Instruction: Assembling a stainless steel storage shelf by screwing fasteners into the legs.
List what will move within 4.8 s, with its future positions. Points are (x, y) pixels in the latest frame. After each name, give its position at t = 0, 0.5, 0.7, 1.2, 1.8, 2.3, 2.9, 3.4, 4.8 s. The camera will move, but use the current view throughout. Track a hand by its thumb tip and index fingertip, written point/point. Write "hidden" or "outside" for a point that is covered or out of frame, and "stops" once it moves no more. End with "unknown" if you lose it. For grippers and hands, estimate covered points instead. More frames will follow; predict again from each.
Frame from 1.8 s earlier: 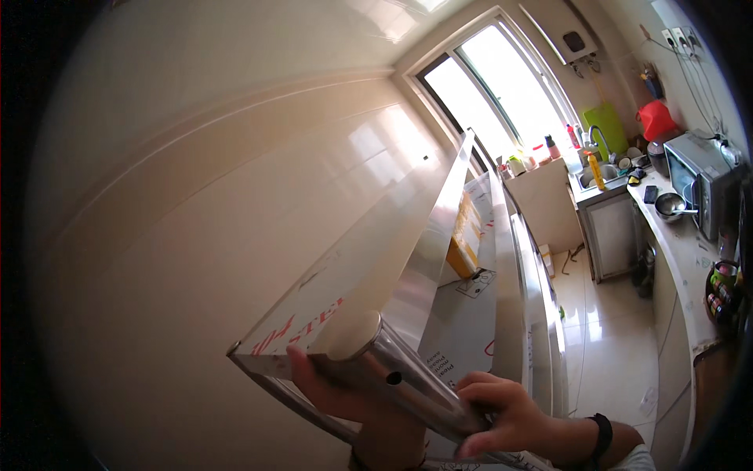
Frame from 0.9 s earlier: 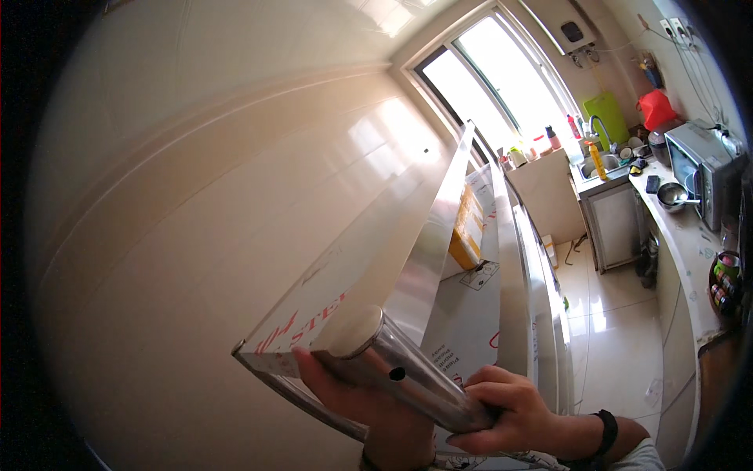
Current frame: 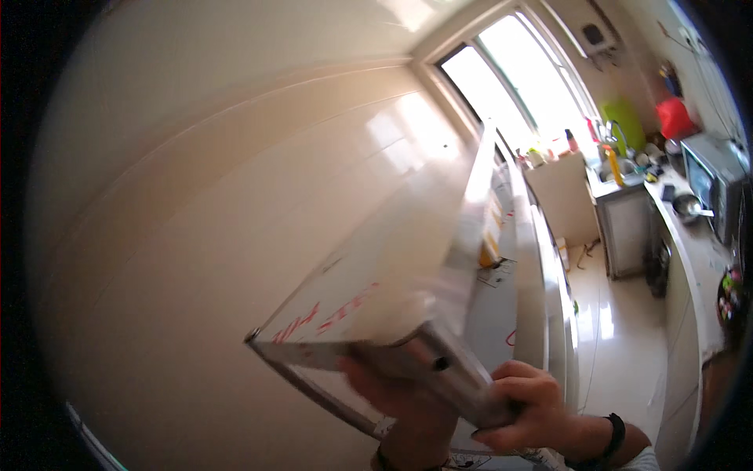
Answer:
left hand: (341, 369)/(348, 319) (254, 345)/(267, 317) (254, 345)/(266, 317) (288, 368)/(310, 317) (346, 363)/(369, 321) (336, 366)/(339, 329) (335, 376)/(354, 321) (358, 372)/(330, 348) (426, 378)/(433, 333)
right hand: (474, 443)/(489, 401) (479, 436)/(486, 391) (482, 438)/(490, 389) (478, 443)/(492, 401) (471, 437)/(479, 397) (479, 439)/(487, 394) (474, 441)/(480, 398) (476, 447)/(483, 400) (490, 407)/(493, 383)

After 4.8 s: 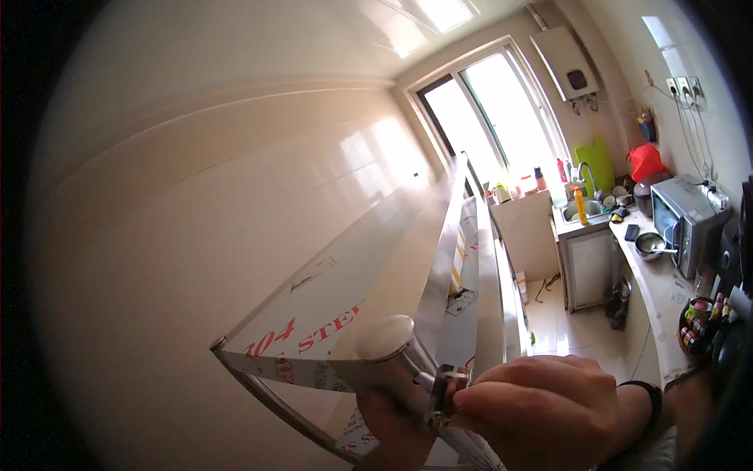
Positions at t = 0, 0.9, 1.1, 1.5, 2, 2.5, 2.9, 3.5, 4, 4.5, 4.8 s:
stainless steel shelf panel with printed film: (365, 283) (326, 299) (322, 302) (329, 295) (319, 297) (315, 300) (338, 287) (329, 297) (338, 290) (342, 290) (315, 300)
steel bolt with curved washer: (442, 391) (419, 379) (413, 381) (423, 378) (410, 380) (454, 367) (443, 365) (432, 370) (444, 370) (441, 370) (431, 372)
small metal hex key: hidden hidden hidden hidden hidden hidden (443, 400) (438, 413) (442, 410) (438, 409) (436, 413)
left hand: (393, 397)/(398, 356) (421, 390)/(422, 349) (416, 386)/(418, 363) (439, 389)/(436, 367) (418, 384)/(428, 386) (411, 382)/(424, 379) (406, 344)/(420, 329) (393, 313)/(422, 307) (383, 329)/(403, 321) (425, 345)/(433, 332) (357, 347)/(378, 328)
right hand: (462, 417)/(466, 395) (449, 400)/(433, 383) (442, 394)/(432, 385) (448, 397)/(428, 385) (423, 398)/(419, 379) (441, 364)/(467, 341) (408, 384)/(442, 306) (423, 375)/(436, 302) (428, 369)/(443, 301) (433, 370)/(440, 304) (421, 374)/(432, 310)

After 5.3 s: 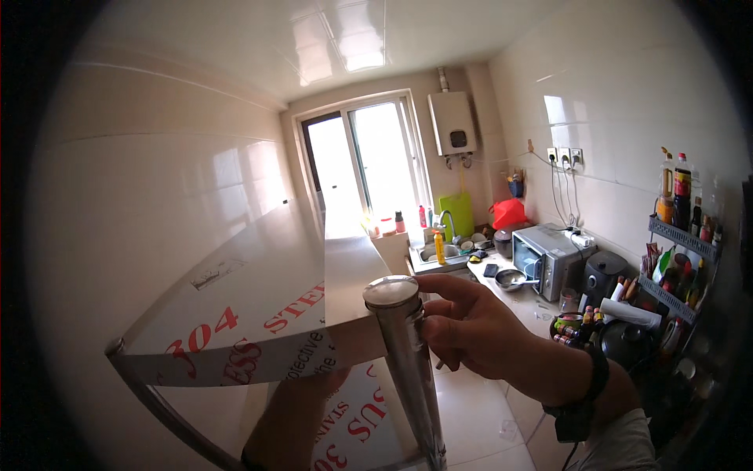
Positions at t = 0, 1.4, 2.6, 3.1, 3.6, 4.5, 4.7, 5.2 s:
stainless steel shelf panel with printed film: (268, 283) (273, 294) (271, 290) (273, 289) (273, 289) (305, 295) (306, 294) (303, 286)
steel bolt with curved washer: (420, 329) (418, 325) (423, 325) (421, 323) (423, 331) (398, 324) (398, 324) (410, 323)
small metal hex key: (440, 364) hidden hidden hidden hidden (465, 327) (450, 324) (440, 313)
left hand: (310, 331)/(331, 306) (285, 311)/(306, 288) (289, 323)/(309, 298) (290, 324)/(311, 299) (299, 325)/(320, 301) (417, 376)/(368, 334) (425, 366)/(366, 326) (426, 361)/(369, 327)
right hand: (432, 323)/(403, 288) (455, 339)/(447, 325) (438, 334)/(447, 332) (439, 326)/(444, 329) (443, 340)/(451, 330) (481, 330)/(466, 321) (475, 325)/(466, 315) (462, 319)/(452, 315)

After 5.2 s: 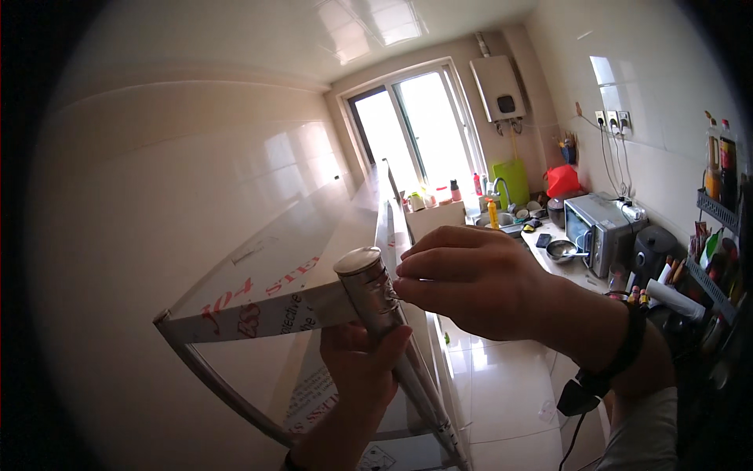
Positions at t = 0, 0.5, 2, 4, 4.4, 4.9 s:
stainless steel shelf panel with printed film: (296, 259) (291, 259) (285, 266) stops
small metal hex key: (398, 286) (405, 332) (400, 302) (411, 241) (411, 240) (416, 322)
left hand: (406, 331)/(358, 295) (409, 329)/(372, 300) (413, 329)/(376, 302) (408, 329)/(391, 346) (408, 330)/(387, 341) (414, 332)/(394, 331)
right hand: (425, 294)/(407, 289) (402, 314)/(397, 312) (429, 305)/(411, 284) (418, 299)/(411, 291) (420, 297)/(410, 291) (409, 305)/(416, 304)

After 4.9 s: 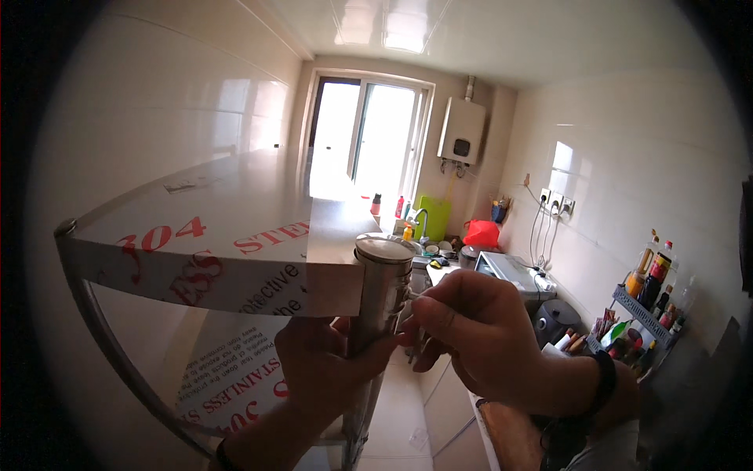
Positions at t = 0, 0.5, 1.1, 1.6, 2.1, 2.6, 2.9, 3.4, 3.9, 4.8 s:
small metal hex key: (416, 330) (417, 298) (451, 245) (455, 242) (455, 307) (415, 301) (453, 246) (409, 320) (417, 291) (450, 242)
left hand: (390, 338)/(363, 333) (392, 349)/(362, 318) (392, 349)/(358, 305) (396, 351)/(364, 306) (396, 353)/(366, 305) (396, 349)/(364, 319) (395, 352)/(366, 311) (391, 346)/(360, 329) (393, 347)/(363, 328) (393, 346)/(362, 310)
right hand: (418, 310)/(416, 311) (435, 309)/(432, 287) (438, 300)/(440, 298) (429, 293)/(433, 286) (450, 308)/(453, 290) (424, 312)/(426, 294) (431, 307)/(436, 296) (416, 313)/(428, 311) (430, 308)/(431, 286) (422, 300)/(420, 290)

